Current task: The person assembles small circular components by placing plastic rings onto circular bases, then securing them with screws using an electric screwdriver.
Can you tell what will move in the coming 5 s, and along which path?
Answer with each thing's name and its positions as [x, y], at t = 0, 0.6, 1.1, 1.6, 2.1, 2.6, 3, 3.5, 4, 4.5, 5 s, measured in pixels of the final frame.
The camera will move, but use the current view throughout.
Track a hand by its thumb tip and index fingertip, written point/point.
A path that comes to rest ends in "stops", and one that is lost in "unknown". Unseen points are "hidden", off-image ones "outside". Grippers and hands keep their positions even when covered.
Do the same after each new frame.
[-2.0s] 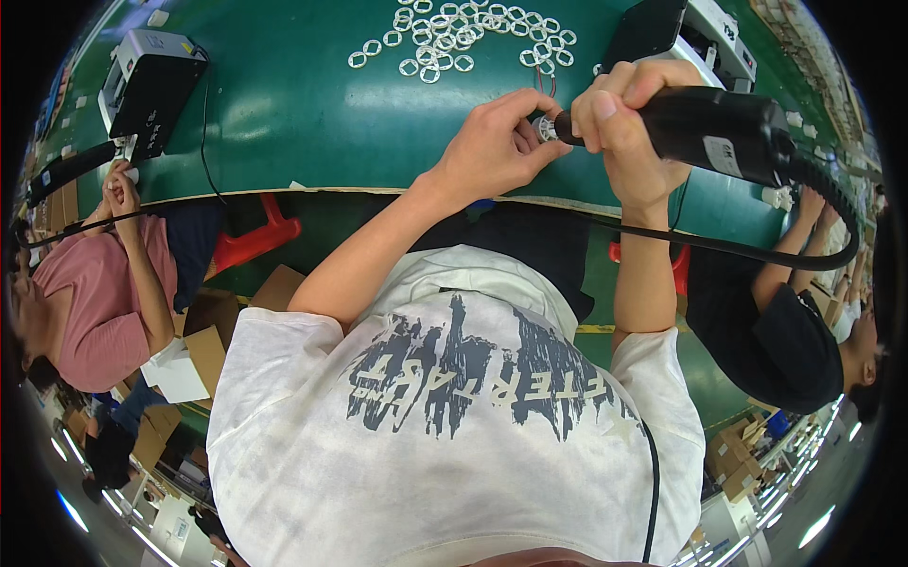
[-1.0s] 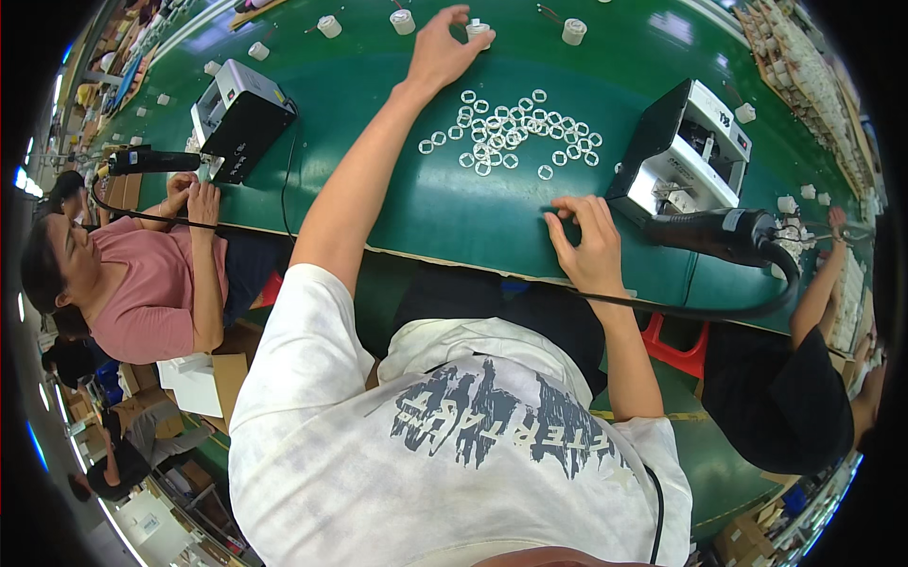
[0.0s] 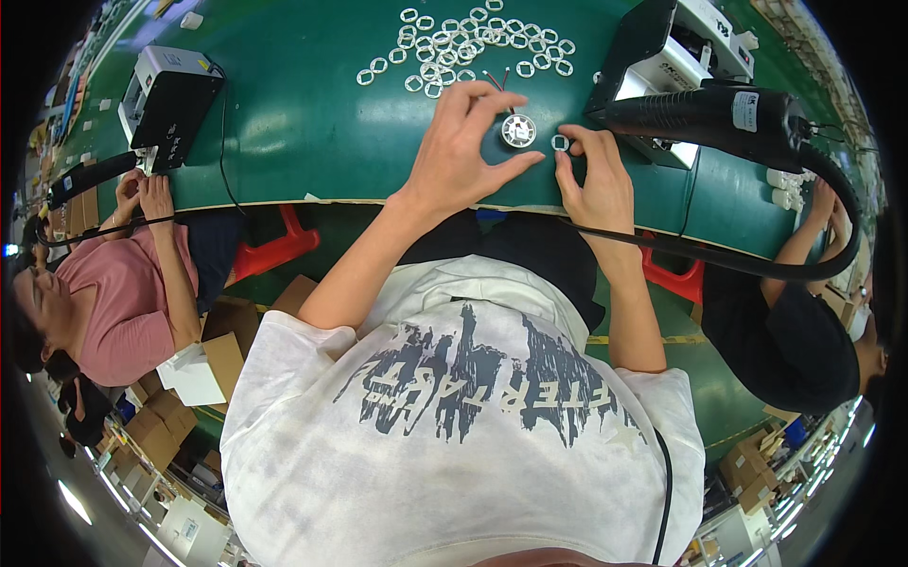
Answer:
black electric screwdriver: [702, 118] [702, 118] [702, 118] [702, 118] [702, 118] [723, 146] [747, 185] [760, 156] [703, 120] [682, 102] [761, 149]
round white base with wires: [519, 130] [517, 132] [517, 132] [518, 132] [520, 132] [517, 130] [526, 129] [559, 132] [560, 133] [558, 135] [550, 127]
small white plastic ring: [560, 142] [559, 139] [513, 128] [514, 129] [517, 131] [516, 130] [526, 129] [561, 131] [560, 131] [558, 135] hidden
left hand: [527, 145]/[523, 105] [522, 130]/[511, 108] [529, 148]/[512, 102] [528, 152]/[510, 98] [527, 148]/[518, 125] [518, 138]/[516, 123] [525, 136]/[522, 122] [556, 139]/[553, 125] [564, 141]/[559, 124] [566, 144]/[559, 126] [551, 136]/[553, 115]
right hand: [553, 157]/[571, 131] [550, 150]/[563, 128] [521, 145]/[526, 114] [523, 145]/[525, 117] [564, 156]/[561, 128] [683, 108]/[726, 92] [725, 146]/[750, 126] [718, 110]/[740, 101] [632, 80]/[664, 66] [611, 77]/[638, 61] [730, 99]/[753, 91]

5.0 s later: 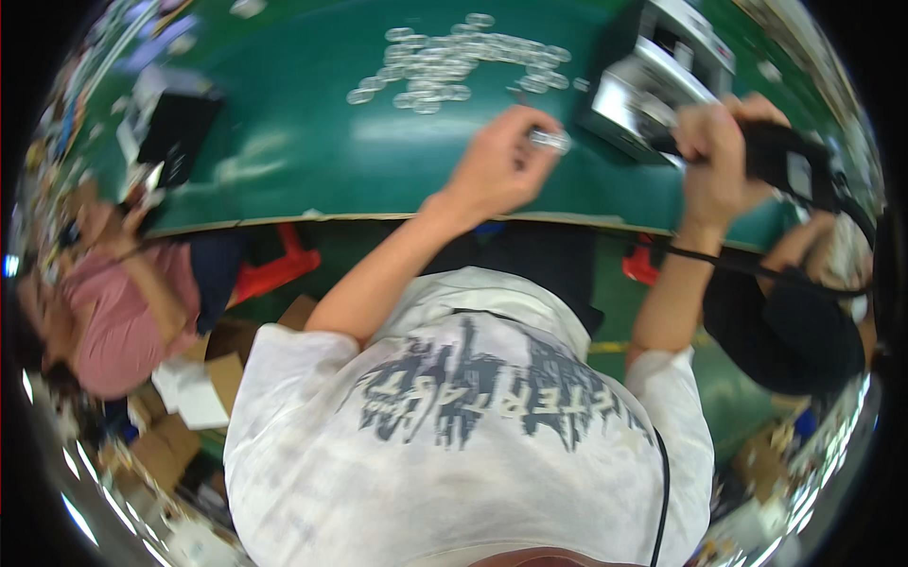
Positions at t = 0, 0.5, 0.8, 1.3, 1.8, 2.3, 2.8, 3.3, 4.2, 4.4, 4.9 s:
black electric screwdriver: [752, 153] [699, 148] [717, 158] [696, 157] [687, 153] [691, 154] [679, 151] [714, 169] [712, 173] [699, 155] [681, 137]
round white base with wires: [550, 140] [562, 145] [569, 147] [562, 149] [560, 147] [563, 148] [558, 150] [576, 162] [562, 147] stops
small white plastic ring: hidden hidden hidden [562, 148] [561, 147] [564, 148] [560, 150] [579, 161] [563, 146] stops
left hand: [552, 150]/[553, 130] [575, 165]/[569, 139] [578, 162]/[571, 138] [566, 170]/[566, 140] [570, 168]/[564, 140] [571, 170]/[565, 142] [569, 170]/[564, 140] [576, 183]/[577, 153] [568, 166]/[559, 139] stops
right hand: [717, 105]/[738, 96] [652, 117]/[666, 110] [656, 120]/[679, 110] [632, 116]/[666, 103] [622, 113]/[653, 101] [629, 116]/[655, 100] [596, 119]/[635, 103] [659, 136]/[685, 119] [653, 126]/[686, 110] [635, 108]/[669, 93] [610, 107]/[638, 88]

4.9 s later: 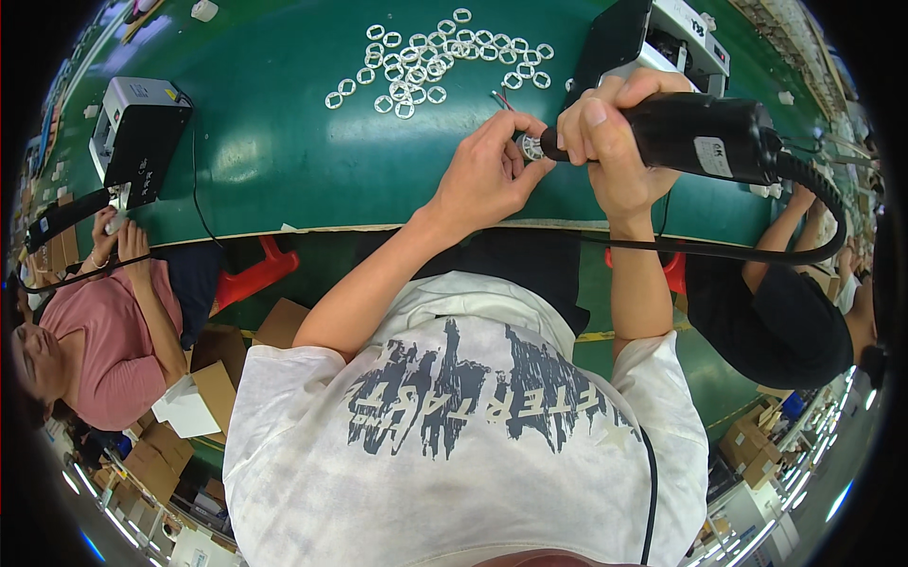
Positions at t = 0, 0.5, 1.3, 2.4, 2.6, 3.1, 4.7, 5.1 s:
black electric screwdriver: [670, 136] [641, 108] [698, 142] [698, 142] [698, 142] [698, 142] [742, 205] [754, 159]
round white base with wires: [533, 146] [531, 143] outside hidden hidden hidden hidden hidden
round white base with wires: hidden hidden hidden [489, 144] [496, 151] [495, 148] [521, 152] [534, 149]
small white plastic ring: hidden hidden hidden [532, 159] [533, 160] [499, 136] [521, 151] [535, 148]
left hand: [547, 167]/[536, 135] [547, 162]/[536, 131] outside [504, 164]/[499, 117] [506, 145]/[496, 115] [503, 164]/[494, 107] [526, 164]/[520, 150] [537, 162]/[533, 147]
right hand: [592, 106]/[624, 84] [552, 97]/[580, 82] [499, 136]/[503, 118] [531, 171]/[547, 150] [525, 170]/[547, 148] [500, 159]/[501, 124] [712, 152]/[735, 151] [728, 109]/[748, 106]

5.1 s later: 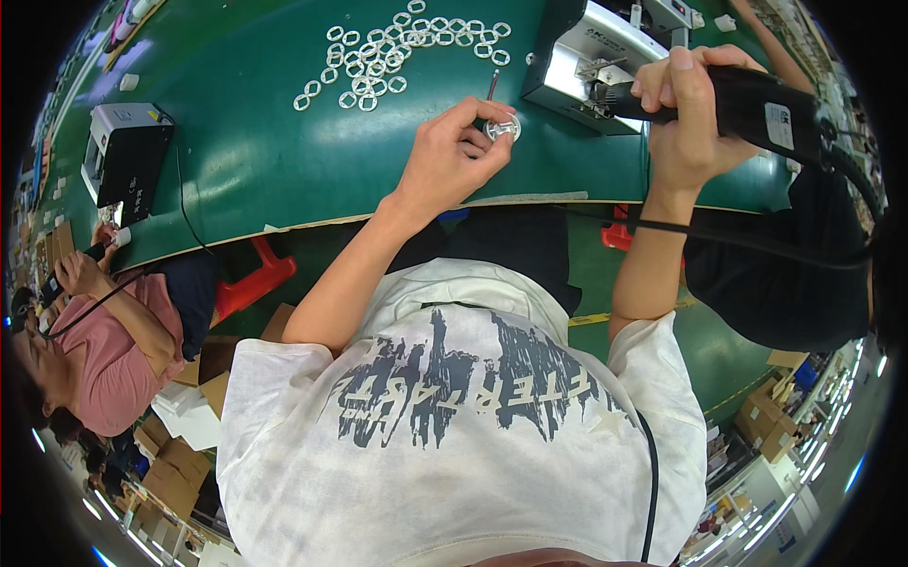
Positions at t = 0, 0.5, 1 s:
black electric screwdriver: [724, 105] [651, 95] [627, 81]
right hand: [685, 54]/[705, 48] [574, 63]/[603, 38] [538, 76]/[562, 58]

